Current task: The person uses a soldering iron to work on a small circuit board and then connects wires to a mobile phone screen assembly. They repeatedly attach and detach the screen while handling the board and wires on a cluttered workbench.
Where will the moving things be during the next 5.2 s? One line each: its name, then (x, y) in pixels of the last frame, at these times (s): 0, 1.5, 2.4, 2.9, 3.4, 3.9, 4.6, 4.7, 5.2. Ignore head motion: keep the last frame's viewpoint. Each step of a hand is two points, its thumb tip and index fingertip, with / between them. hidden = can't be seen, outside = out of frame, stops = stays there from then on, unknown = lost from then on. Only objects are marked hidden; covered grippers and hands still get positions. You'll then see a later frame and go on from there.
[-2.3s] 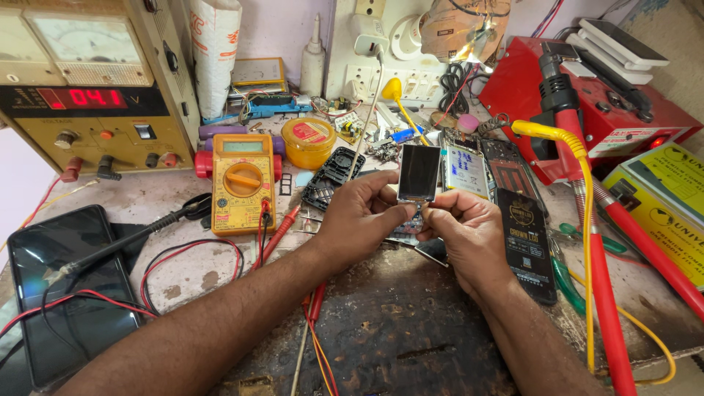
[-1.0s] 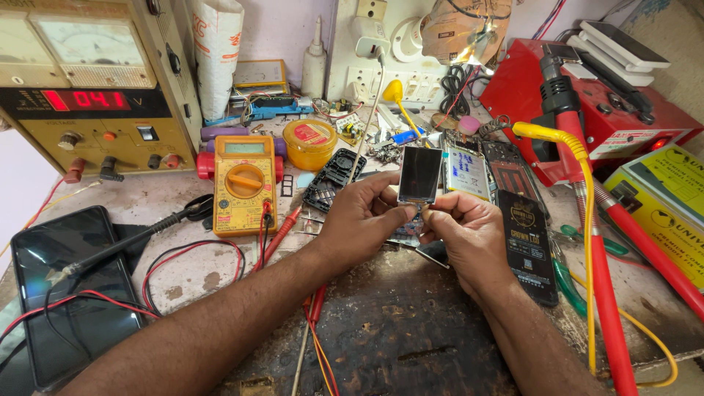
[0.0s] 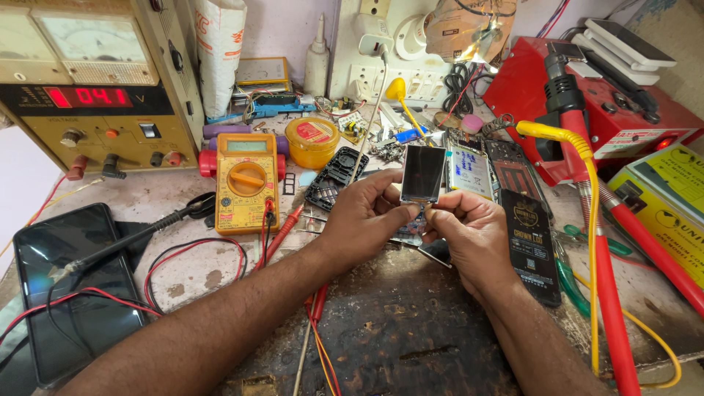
left hand: (413, 213)/(414, 179) (410, 210)/(412, 175) (418, 211)/(419, 188) (416, 208)/(417, 192) (416, 208)/(417, 192) (416, 205)/(417, 184) (429, 217)/(423, 181) (429, 215)/(424, 183) (414, 200)/(413, 190)
right hand: (432, 210)/(427, 207) (425, 213)/(418, 201) (422, 216)/(420, 210) (421, 217)/(420, 211) (421, 216)/(420, 212) (422, 213)/(421, 209) (426, 208)/(424, 204) (424, 208)/(424, 204) (417, 213)/(413, 198)

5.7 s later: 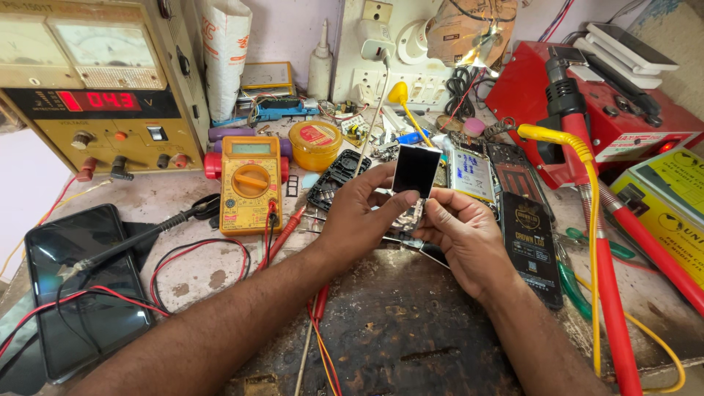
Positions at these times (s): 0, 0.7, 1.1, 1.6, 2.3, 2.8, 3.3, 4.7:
small phone LCD screen: (416, 172) (422, 177) (435, 191) (436, 198) (431, 199) (431, 199) (431, 199) (432, 180)
small phone circuit board: (409, 217) (408, 223) (410, 234) (410, 242) (409, 241) (409, 241) (409, 241) (412, 226)
left hand: (413, 197)/(414, 174) (415, 200)/(415, 192) (425, 216)/(424, 203) (428, 224)/(431, 207) (428, 225)/(419, 216) (427, 225)/(417, 216) (428, 225)/(416, 217) (411, 199)/(398, 181)
right hand: (434, 203)/(422, 197) (433, 205)/(430, 195) (452, 193)/(450, 190) (446, 200)/(450, 198) (439, 205)/(443, 200) (439, 206)/(443, 201) (439, 205)/(444, 200) (430, 203)/(435, 194)

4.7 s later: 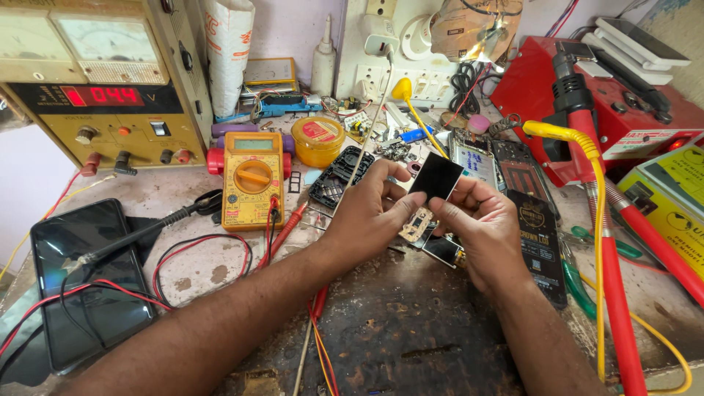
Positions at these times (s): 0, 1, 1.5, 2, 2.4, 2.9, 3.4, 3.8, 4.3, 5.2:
small phone LCD screen: (437, 178) (405, 201) (403, 203) (411, 205) (419, 207) (419, 207) (419, 207) (419, 207) (424, 201) (436, 151)
small phone circuit board: (416, 224) (399, 235) (398, 239) (406, 242) (414, 245) (414, 245) (414, 245) (414, 245) (420, 232) (438, 188)
thin red power supply wire: (58, 198) hidden hidden hidden (474, 345) (276, 270) (204, 280) (216, 286) (405, 342) (408, 329)
thin yellow power supply wire: (77, 191) hidden hidden (225, 142) (208, 138) (204, 263) (155, 292) (165, 299) (224, 263) (263, 234)
left hand: (415, 197)/(403, 179) (89, 142)/(67, 135) (57, 195)/(42, 194) (317, 138)/(332, 116) (368, 132)/(366, 116) (425, 212)/(414, 195) (345, 167)/(346, 173) (362, 198)/(359, 203) (433, 244)/(397, 210) (424, 178)/(429, 173)
right hand: (434, 202)/(439, 192) (418, 211)/(429, 196) (414, 217)/(422, 202) (426, 219)/(409, 181) (440, 199)/(414, 198) (440, 222)/(424, 216) (495, 245)/(491, 238) (547, 178)/(551, 168) (488, 199)/(481, 195) (463, 208)/(456, 189)

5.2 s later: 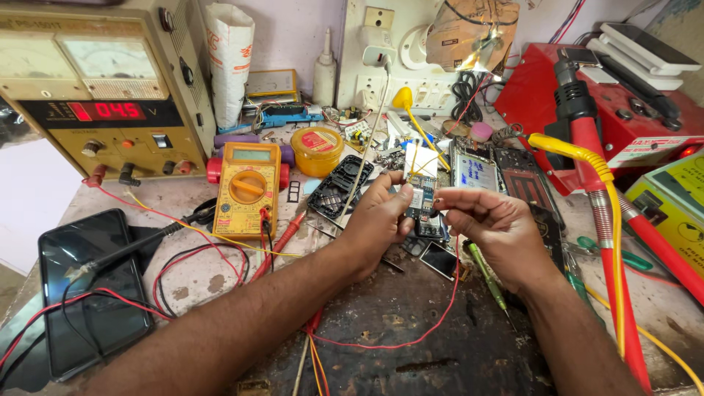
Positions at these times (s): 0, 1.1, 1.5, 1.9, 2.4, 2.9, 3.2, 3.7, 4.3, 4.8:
thin yellow power supply wire: (248, 245) (269, 251) (270, 250) (272, 251) (271, 251) (275, 253) stops
left hand: (410, 187)/(417, 182) (419, 196)/(423, 179) (421, 198)/(425, 181) (417, 195)/(420, 182) (419, 196)/(423, 183) (421, 200)/(423, 181) (423, 203)/(426, 188) (423, 201)/(430, 192) (422, 200)/(425, 187) (424, 200)/(424, 187)
right hand: (450, 218)/(443, 198) (446, 223)/(445, 213) (445, 223)/(444, 213) (446, 224)/(446, 215) (444, 224)/(443, 215) (448, 220)/(459, 202) (448, 221)/(466, 200) stops

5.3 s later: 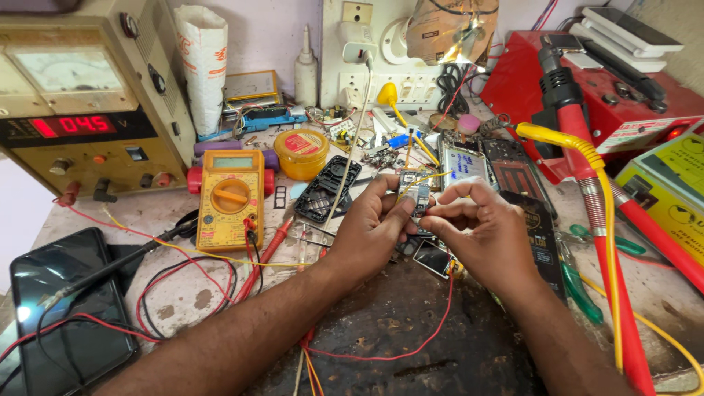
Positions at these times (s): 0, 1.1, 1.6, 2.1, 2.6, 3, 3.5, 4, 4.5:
small phone circuit board: (415, 194) (409, 189) (410, 194) (409, 189) (417, 171) (428, 149) (432, 148) (438, 156) (438, 156)
thin red power supply wire: (380, 359) (382, 365) (404, 362) (378, 350) (374, 331) (364, 314) (375, 321) stops
thin yellow power supply wire: (264, 264) (267, 265) (273, 269) (268, 269) (288, 250) (387, 238) (395, 233) (410, 225) (412, 226)
left hand: (413, 203)/(414, 190) (423, 212)/(412, 188) (427, 213)/(413, 193) (405, 195)/(415, 188) (417, 171)/(417, 157) (431, 152)/(435, 146) (436, 153)/(436, 146) (442, 170)/(446, 151) (444, 175)/(444, 148)
right hand: (429, 219)/(444, 202) (429, 222)/(439, 194) (441, 205)/(436, 196) (442, 205)/(436, 198) (497, 173)/(470, 177) (465, 182)/(446, 173) (465, 185)/(456, 183) (468, 184)/(463, 181) (469, 184)/(464, 180)

